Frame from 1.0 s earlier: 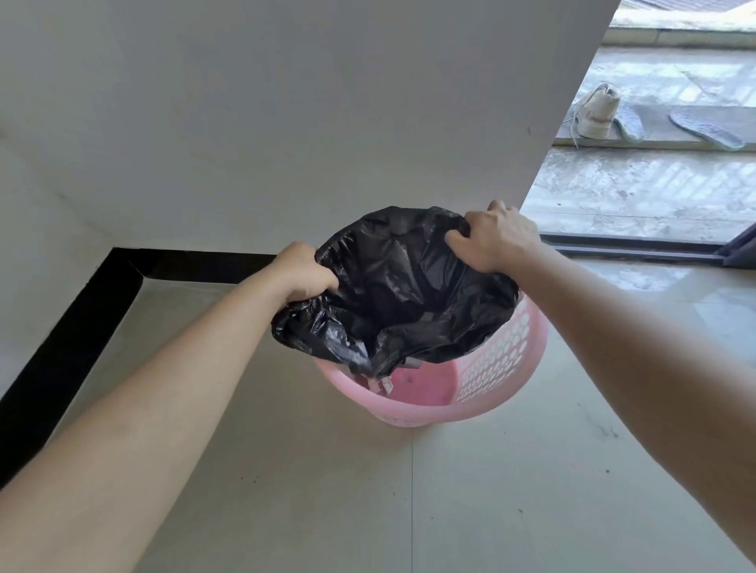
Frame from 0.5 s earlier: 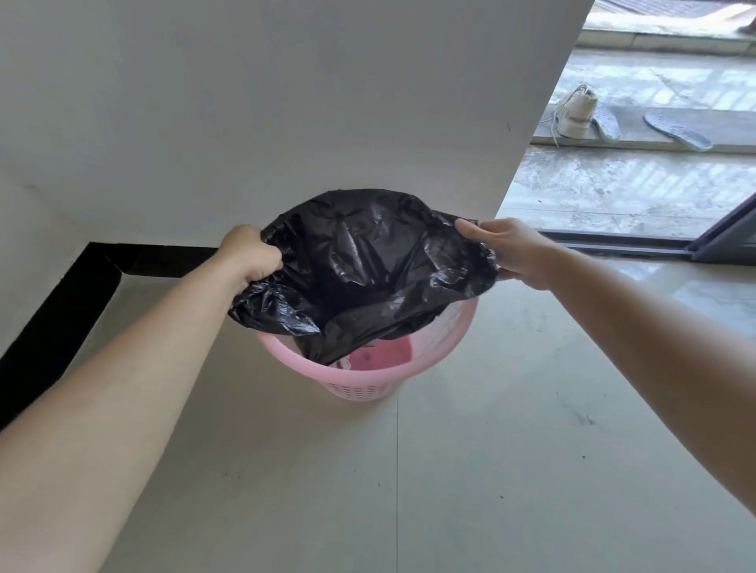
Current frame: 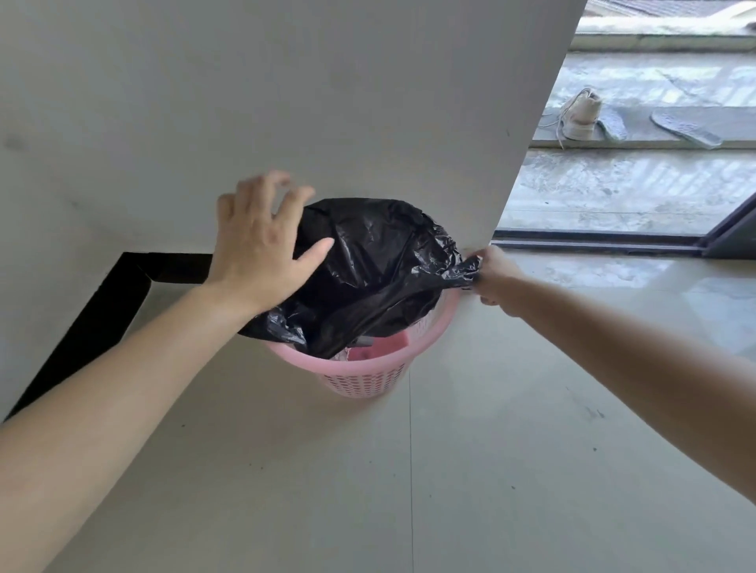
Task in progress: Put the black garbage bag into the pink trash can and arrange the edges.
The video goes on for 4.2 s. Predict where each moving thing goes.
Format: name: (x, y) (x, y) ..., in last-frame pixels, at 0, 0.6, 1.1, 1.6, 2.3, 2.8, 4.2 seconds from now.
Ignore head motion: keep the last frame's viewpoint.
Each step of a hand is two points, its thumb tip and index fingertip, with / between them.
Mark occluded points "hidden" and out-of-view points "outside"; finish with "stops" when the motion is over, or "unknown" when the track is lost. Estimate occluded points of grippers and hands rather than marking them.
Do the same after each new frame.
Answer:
black garbage bag: (360, 272) (342, 271) (352, 291) (359, 282) (359, 289) (348, 286) (342, 276)
pink perforated trash can: (366, 348) (361, 371) (344, 390) stops
left hand: (330, 242)/(302, 195) (348, 298)/(352, 281) (330, 297)/(318, 299) (240, 292)/(260, 313) (243, 294)/(270, 322) (255, 316)/(286, 334) (314, 292)/(299, 256)
right hand: (463, 272)/(459, 269) (431, 297)/(416, 295) (434, 342)/(456, 344) (352, 370)/(348, 355) (374, 387)/(371, 395) (436, 268)/(442, 246) (395, 221)/(410, 156)

